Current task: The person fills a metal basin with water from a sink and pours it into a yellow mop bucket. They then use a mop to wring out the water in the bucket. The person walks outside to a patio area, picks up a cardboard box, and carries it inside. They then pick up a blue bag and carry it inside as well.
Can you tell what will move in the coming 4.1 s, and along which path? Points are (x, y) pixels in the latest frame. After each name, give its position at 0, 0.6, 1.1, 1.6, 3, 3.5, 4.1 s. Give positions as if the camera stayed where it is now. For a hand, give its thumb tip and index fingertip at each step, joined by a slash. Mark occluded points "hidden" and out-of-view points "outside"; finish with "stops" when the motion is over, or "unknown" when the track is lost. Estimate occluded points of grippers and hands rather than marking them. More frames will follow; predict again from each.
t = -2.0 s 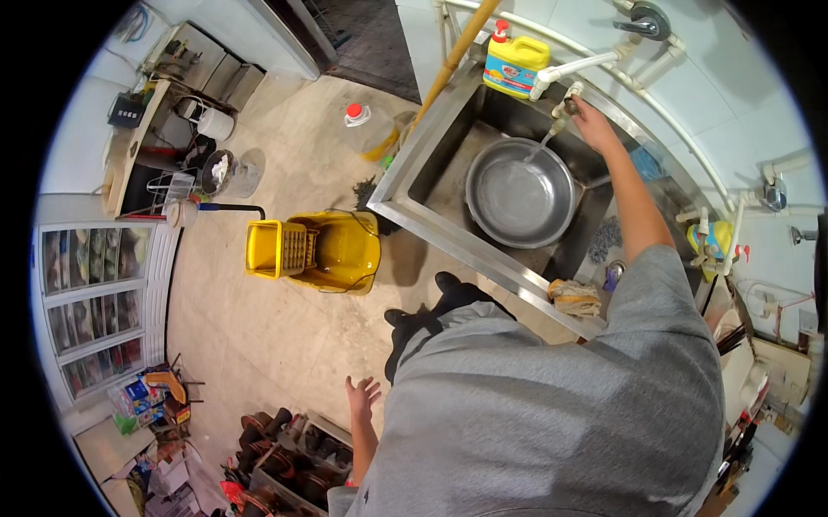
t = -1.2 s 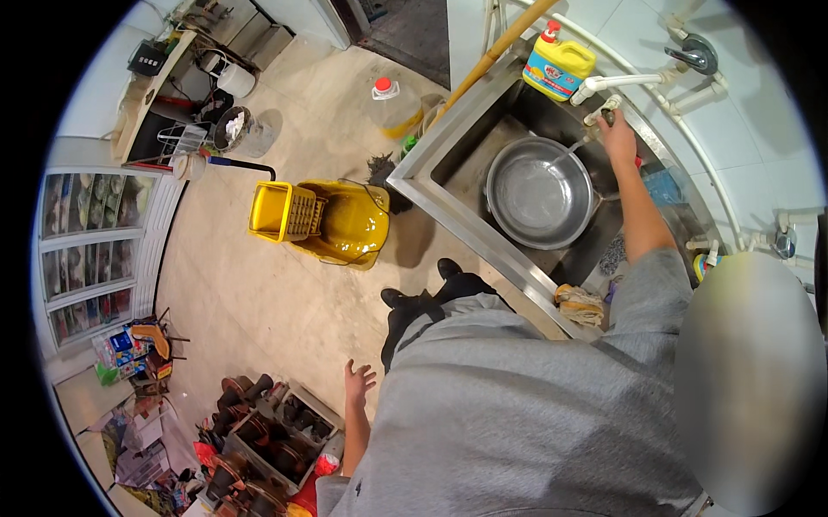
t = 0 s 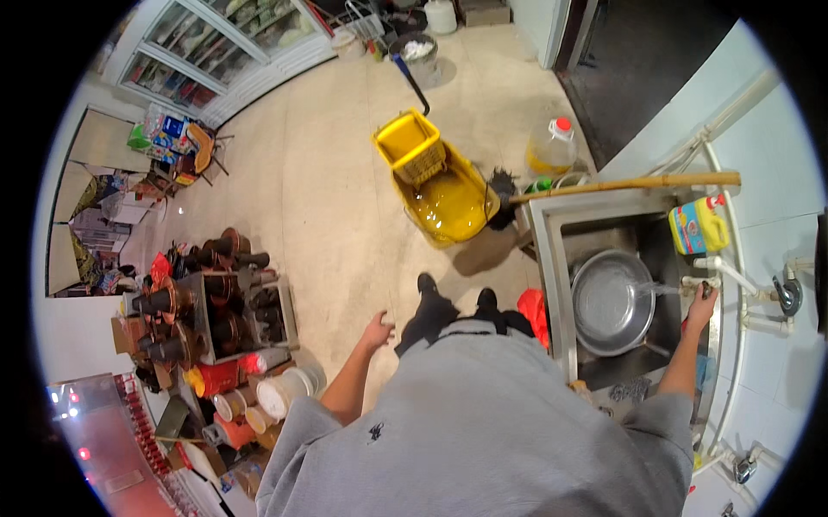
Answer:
small tap handle: (706, 288) (706, 289) (707, 289) (704, 288) (711, 304) (705, 293) (708, 287)
right hand: (702, 283)/(709, 284) (702, 286)/(712, 287) (703, 285)/(712, 286) (700, 285)/(708, 286) (707, 300)/(721, 300) (698, 301)/(715, 294) (708, 304)/(706, 281)

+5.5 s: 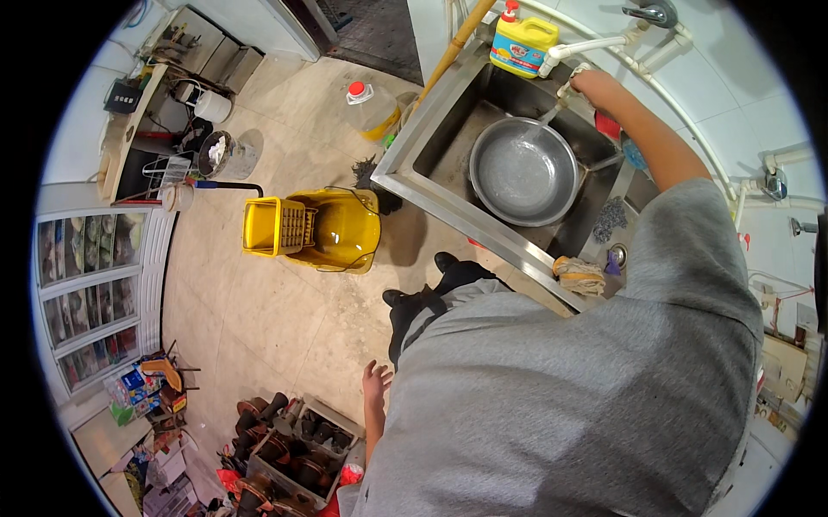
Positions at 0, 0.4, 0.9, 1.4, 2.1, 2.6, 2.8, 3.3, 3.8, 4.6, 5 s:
right hand: (587, 91)/(583, 89) (588, 91)/(585, 91) (585, 92)/(583, 91) (588, 92)/(583, 91) (589, 95)/(579, 84) (591, 100)/(586, 74) (593, 101)/(584, 73) (599, 102)/(575, 75) (595, 92)/(579, 77) stops

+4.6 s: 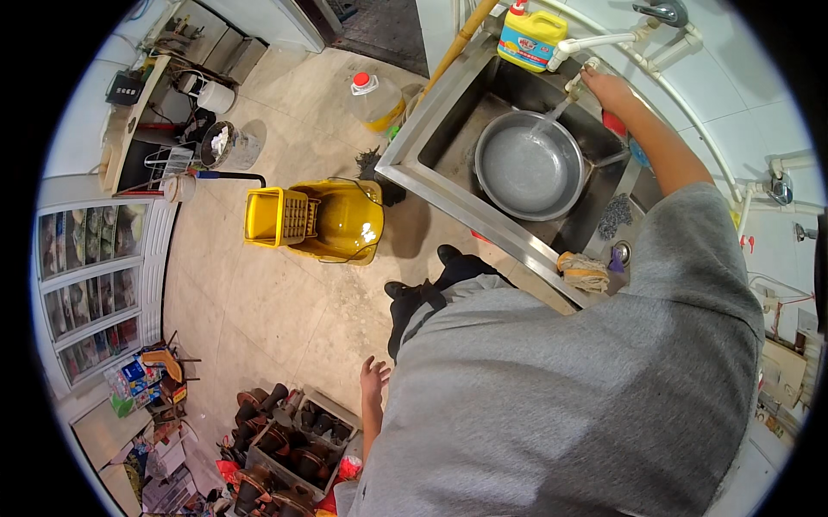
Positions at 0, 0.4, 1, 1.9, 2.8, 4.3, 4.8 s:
right hand: (599, 87)/(587, 75) (598, 87)/(584, 74) (599, 90)/(584, 79) (602, 91)/(594, 80) (601, 82)/(591, 77) (589, 81)/(593, 80) (581, 74)/(586, 84)

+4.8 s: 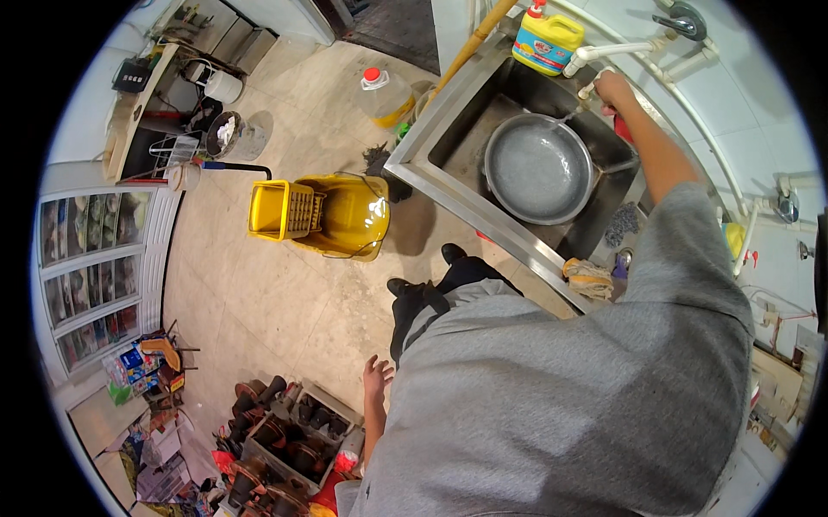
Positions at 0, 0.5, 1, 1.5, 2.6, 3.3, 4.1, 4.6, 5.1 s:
round metal basin: (538, 168) (538, 168) (536, 166) (538, 165) (375, 226) (367, 258) (362, 243) (318, 225) (341, 233)
left hand: (381, 362)/(376, 354) (375, 340)/(375, 333) (480, 160)/(464, 147) (487, 166)/(480, 158) (312, 268)/(308, 257) (325, 281)/(323, 278) (334, 270)/(336, 276) (332, 270)/(332, 275) (256, 257)/(264, 250)
right hand: (596, 81)/(601, 91) (615, 71)/(603, 91) (593, 168)/(595, 176) (598, 160)/(598, 172) (480, 149)/(475, 163) (413, 213)/(422, 222) (385, 185)/(390, 187) (290, 171)/(290, 172) (404, 214)/(411, 217)

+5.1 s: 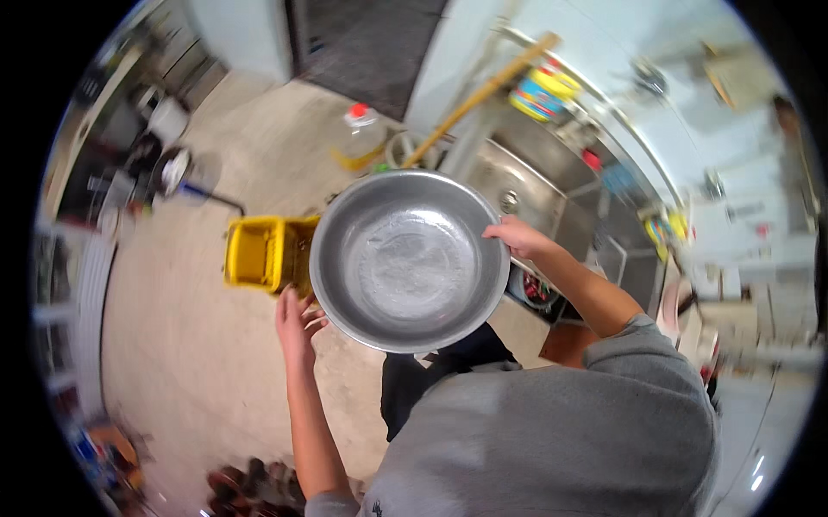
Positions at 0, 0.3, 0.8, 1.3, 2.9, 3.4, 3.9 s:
round metal basin: (409, 261) (527, 208) (536, 204) (529, 213) (512, 192) stops
mop with bamboo handle: (459, 111) (459, 111) (459, 111) (459, 111) (359, 56) (329, 90) (296, 136)
left hand: (296, 296)/(295, 289) (337, 344)/(329, 340) (372, 388)/(354, 387) (398, 420)/(378, 418) (425, 398)/(423, 396) (375, 392)/(373, 387) (400, 416)/(401, 411)
right hand: (486, 235)/(485, 239) (583, 257)/(578, 255) (553, 231)/(549, 232) (542, 233)/(542, 238) outside unknown

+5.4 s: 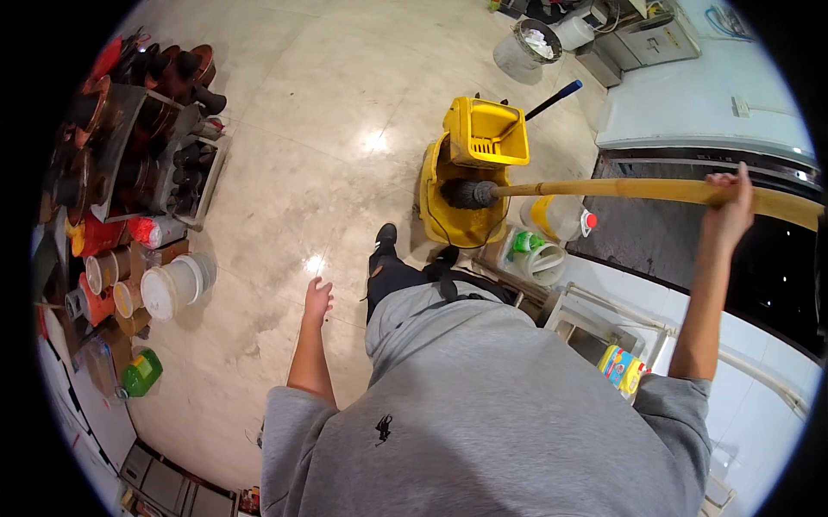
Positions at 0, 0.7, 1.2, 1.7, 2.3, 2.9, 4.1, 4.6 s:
mop with bamboo handle: (615, 189) (627, 175) (630, 175) (589, 199) (666, 209) (593, 189) (589, 190) hidden
left hand: (330, 284)/(321, 278) (322, 272)/(308, 263) (313, 278)/(288, 270) (307, 288)/(289, 273) (288, 316)/(259, 312) (267, 280)/(247, 271) (451, 38)/(449, 44) (398, 114)/(399, 109)
right hand: (742, 169)/(733, 177) (662, 154)/(665, 160) (733, 161)/(725, 167) (573, 185)/(577, 189) (754, 186)/(747, 192) (566, 173)/(568, 178) (626, 241)/(623, 239) unknown

